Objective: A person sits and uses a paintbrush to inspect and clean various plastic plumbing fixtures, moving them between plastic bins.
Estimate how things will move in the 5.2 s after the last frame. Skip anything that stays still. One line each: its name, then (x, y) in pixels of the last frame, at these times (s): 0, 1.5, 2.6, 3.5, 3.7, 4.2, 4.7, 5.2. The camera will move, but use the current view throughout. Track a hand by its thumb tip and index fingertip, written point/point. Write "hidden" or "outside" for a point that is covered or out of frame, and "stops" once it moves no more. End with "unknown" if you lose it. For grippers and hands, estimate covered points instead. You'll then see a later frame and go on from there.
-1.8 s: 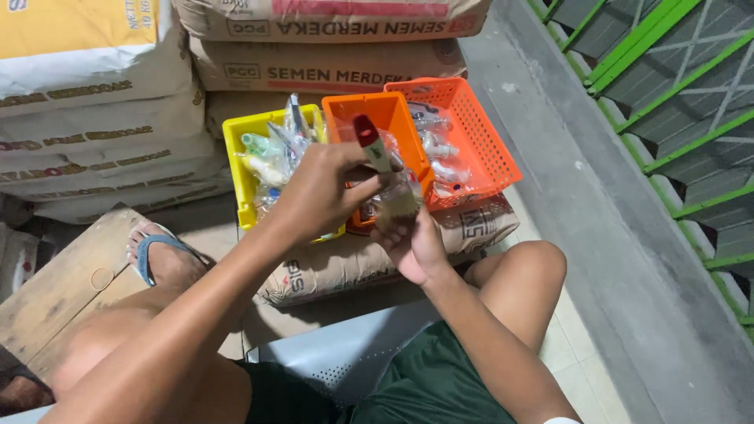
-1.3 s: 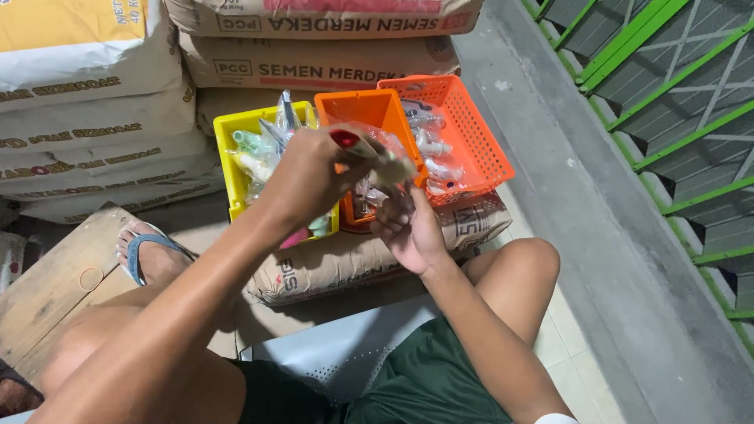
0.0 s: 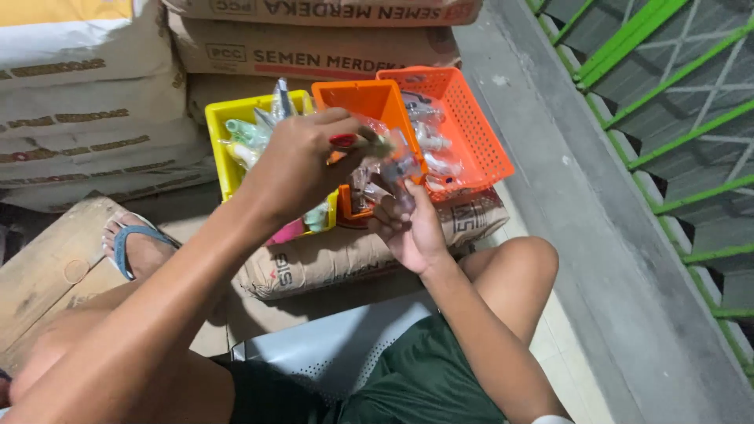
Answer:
paintbrush with red-tipped cream handle: (363, 144) (310, 107) (330, 130) (358, 146) (356, 149) (321, 109) (335, 134) (357, 163)
translucent tap in clear plastic wrap: (398, 167) (398, 167) (385, 169) (390, 186) (395, 186) (376, 183) (379, 191) (383, 188)
left hand: (372, 157)/(373, 159) (318, 115)/(321, 104) (345, 145)/(354, 143) (375, 161)/(377, 153) (358, 159)/(364, 157) (342, 127)/(340, 130) (352, 142)/(347, 143) (359, 173)/(368, 159)
right hand: (403, 178)/(389, 191) (410, 178)/(400, 193) (390, 185)/(375, 189) (375, 195)/(385, 171) (374, 198)/(381, 176) (375, 193)/(387, 178) (379, 197)/(386, 183) (376, 190)/(385, 177)

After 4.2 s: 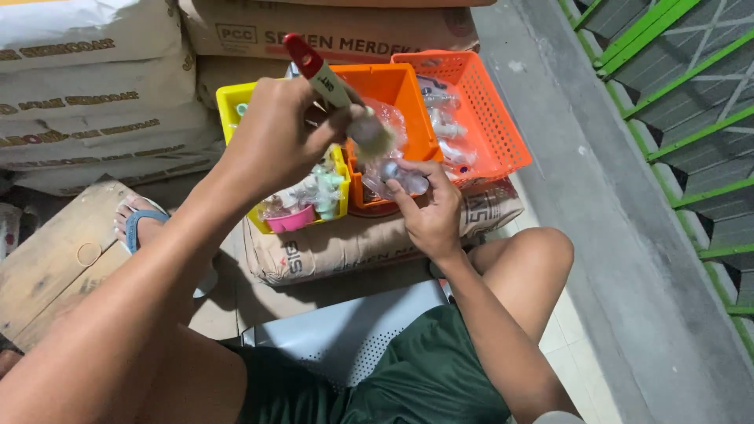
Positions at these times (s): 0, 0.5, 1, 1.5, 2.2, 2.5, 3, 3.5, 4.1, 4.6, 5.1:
paintbrush with red-tipped cream handle: (339, 97) (353, 123) (375, 154) (353, 149) (342, 134) (340, 137) (324, 117) (367, 148) (342, 166) (367, 163) (455, 151)
translucent tap in clear plastic wrap: (392, 174) (395, 183) (399, 180) (408, 174) (420, 165) (423, 166) (419, 162) (386, 169) (362, 184) (361, 146) (355, 166)
left hand: (361, 115)/(359, 119) (371, 131)/(366, 133) (376, 164)/(386, 150) (372, 151)/(372, 153) (365, 130)/(356, 161) (365, 136)/(353, 171) (351, 114)/(342, 150) (383, 128)/(374, 139) (352, 155)/(367, 187) (384, 164)/(376, 173) (351, 154)/(334, 139)
right hand: (392, 185)/(404, 170) (395, 189)/(402, 175) (392, 182)/(402, 169) (407, 171)/(415, 162) (445, 157)/(435, 160) (451, 151)/(428, 175) (447, 151)/(431, 175) (392, 184)/(400, 150) (382, 192)/(376, 154) (371, 169)/(364, 140) (446, 144)/(441, 138)

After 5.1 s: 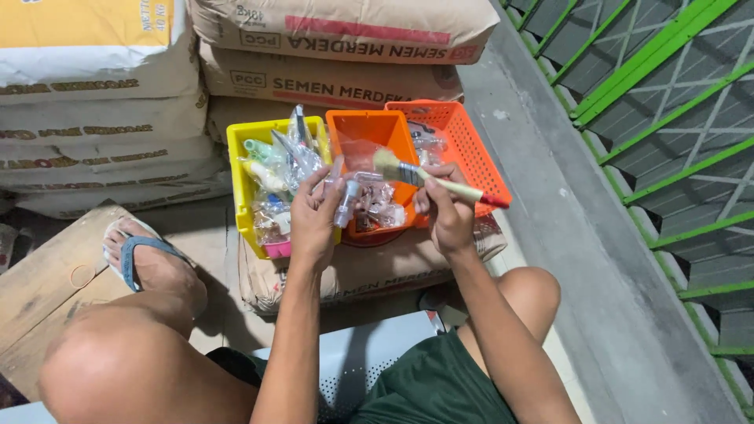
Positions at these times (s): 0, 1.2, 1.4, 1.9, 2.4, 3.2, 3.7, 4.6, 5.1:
paintbrush with red-tipped cream handle: (437, 184) (387, 202) (416, 182) (447, 135) (419, 168) (387, 201) (410, 185) (431, 167) (433, 162)
translucent tap in clear plastic wrap: (346, 194) (316, 189) (328, 165) (322, 92) (327, 134) (327, 160) (328, 159) (347, 147) (354, 160)
left hand: (343, 183)/(329, 170) (325, 191)/(319, 182) (339, 167)/(334, 155) (352, 93)/(335, 93) (342, 138)/(344, 137) (326, 165)/(336, 169) (328, 158)/(335, 165) (347, 163)/(348, 150) (347, 173)/(349, 152)
right hand: (429, 178)/(425, 172) (389, 209)/(380, 189) (419, 188)/(411, 171) (452, 134)/(436, 122) (426, 164)/(411, 155) (392, 198)/(383, 194) (412, 182)/(401, 175) (428, 168)/(417, 162) (427, 167)/(420, 157)

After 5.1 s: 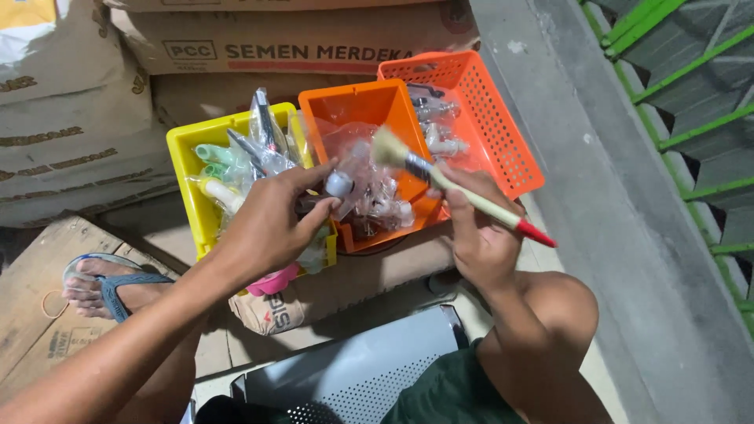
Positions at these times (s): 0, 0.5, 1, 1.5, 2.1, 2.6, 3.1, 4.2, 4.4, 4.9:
paintbrush with red-tipped cream handle: (454, 185) (445, 201) (437, 200) (451, 188) (435, 217) (399, 232) (422, 234) (438, 223) (418, 222) (463, 204)
translucent tap in clear plastic wrap: (343, 179) (326, 191) (327, 201) (318, 172) (315, 179) (323, 173) (336, 185) (349, 206) (336, 212) (346, 187)
left hand: (334, 203)/(334, 166) (329, 213)/(329, 177) (318, 217)/(332, 174) (310, 176)/(316, 157) (317, 181)/(322, 154) (310, 183)/(311, 179) (327, 190)/(328, 186) (339, 211)/(329, 216) (339, 213)/(328, 216) (338, 216)/(326, 198)
right hand: (446, 194)/(434, 177) (440, 201)/(426, 186) (432, 205)/(415, 189) (442, 196)/(430, 176) (436, 221)/(419, 200) (397, 243)/(381, 225) (429, 228)/(422, 219) (430, 226)/(413, 215) (416, 227)/(400, 211) (463, 195)/(443, 194)

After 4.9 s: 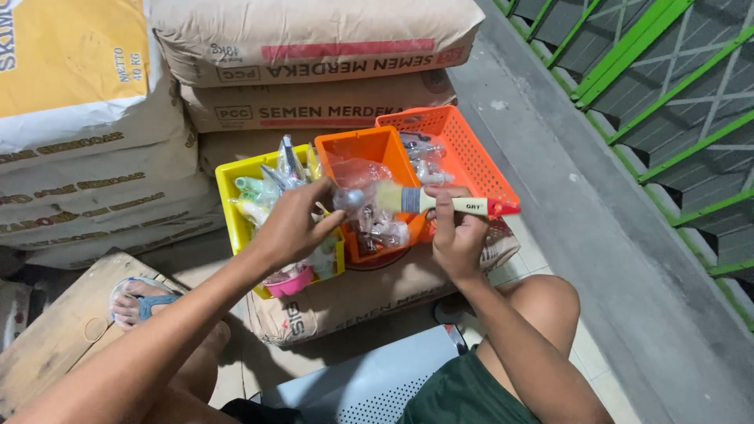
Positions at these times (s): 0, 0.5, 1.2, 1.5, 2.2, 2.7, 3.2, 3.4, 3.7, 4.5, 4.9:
paintbrush with red-tipped cream handle: (442, 203) (419, 226) (450, 197) (440, 206) (445, 197) (454, 195) (421, 215) (426, 210) (438, 196) (418, 222) (425, 214)
translucent tap in clear plastic wrap: (353, 197) (347, 201) (356, 186) (361, 186) (383, 220) (375, 216) (383, 202) (376, 201) (369, 228) (329, 207) (340, 211)
left hand: (348, 219)/(338, 207) (341, 222)/(338, 210) (333, 206)/(336, 192) (339, 208)/(339, 193) (358, 229)/(366, 218) (351, 225)/(361, 214) (366, 206)/(365, 206) (363, 205)/(356, 207) (360, 225)/(355, 212) (321, 177)/(340, 187) (324, 173)/(341, 189)
right hand: (440, 195)/(427, 197) (417, 218)/(407, 219) (442, 192)/(432, 189) (451, 190)/(430, 192) (453, 186)/(431, 187) (444, 186)/(433, 191) (415, 210)/(411, 221) (427, 197)/(416, 201) (455, 181)/(430, 188) (429, 213)/(408, 211) (438, 200)/(414, 201)

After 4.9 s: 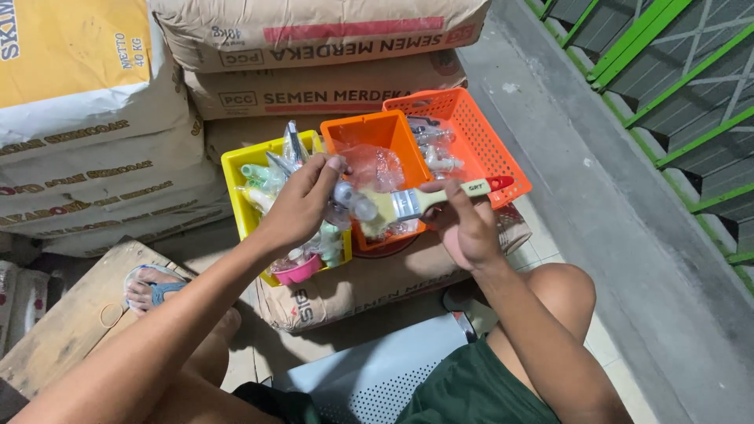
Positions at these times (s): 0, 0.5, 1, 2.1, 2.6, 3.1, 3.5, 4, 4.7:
paintbrush with red-tipped cream handle: (434, 198) (420, 201) (424, 196) (423, 210) (424, 193) (445, 188) (413, 221) (425, 196) (435, 182)
translucent tap in clear plastic wrap: (346, 196) (338, 192) (343, 195) (339, 182) (348, 190) (351, 185) (345, 178) (344, 182) (345, 172)
left hand: (330, 157)/(348, 173) (319, 151)/(337, 146) (349, 146)/(328, 132) (366, 161)/(352, 149) (368, 154)/(373, 168) (350, 144)/(370, 170) (344, 144)/(359, 170) (346, 145)/(358, 169) (343, 155)/(347, 163)
right hand: (448, 184)/(422, 185) (430, 190)/(408, 183) (438, 189)/(419, 181) (439, 206)/(418, 192) (429, 196)/(419, 178) (452, 183)/(434, 183) (414, 220)/(401, 208) (428, 199)/(413, 185) (431, 185)/(434, 169)

